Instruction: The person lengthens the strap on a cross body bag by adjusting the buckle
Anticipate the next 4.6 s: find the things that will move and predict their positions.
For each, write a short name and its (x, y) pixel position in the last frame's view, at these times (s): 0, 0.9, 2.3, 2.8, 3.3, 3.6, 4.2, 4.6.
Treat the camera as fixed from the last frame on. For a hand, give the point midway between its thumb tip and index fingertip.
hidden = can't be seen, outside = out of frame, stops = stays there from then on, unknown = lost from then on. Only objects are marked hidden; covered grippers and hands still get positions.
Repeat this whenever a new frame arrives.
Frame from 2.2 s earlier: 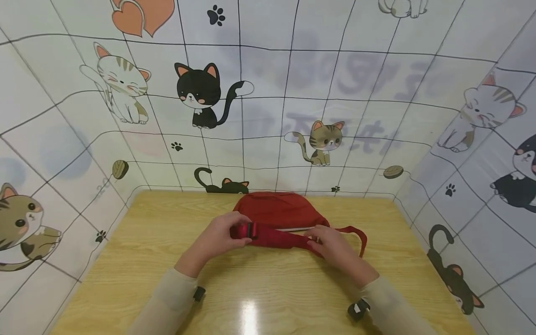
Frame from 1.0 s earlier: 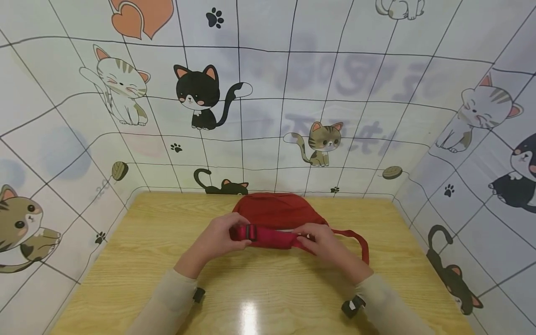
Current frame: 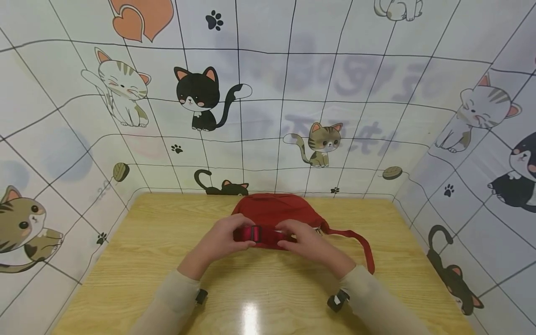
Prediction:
right hand: (280, 236) (263, 239) stops

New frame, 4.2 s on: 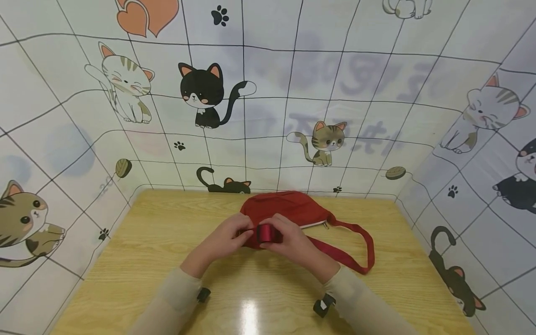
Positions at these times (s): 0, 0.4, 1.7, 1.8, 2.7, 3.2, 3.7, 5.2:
right hand: (263, 237) (262, 238) (265, 236) (266, 233) (282, 220) (292, 231) (298, 243) (306, 243)

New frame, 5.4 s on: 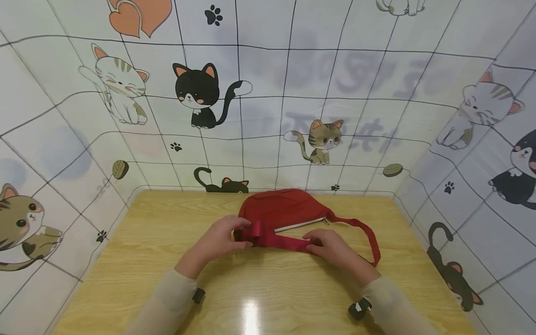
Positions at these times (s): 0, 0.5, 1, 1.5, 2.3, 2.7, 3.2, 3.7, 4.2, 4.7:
right hand: (307, 243) (286, 240) (307, 240) (276, 239) (288, 238) (269, 235) (282, 235) (261, 237) stops

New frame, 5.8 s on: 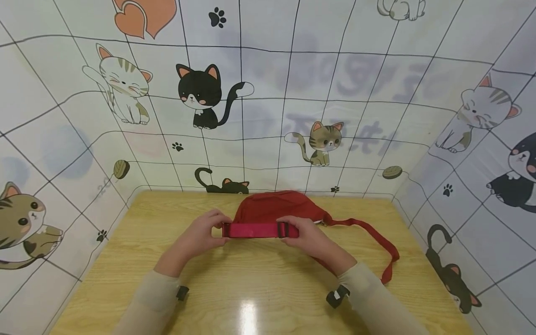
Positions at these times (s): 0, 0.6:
right hand: (282, 232) (274, 249)

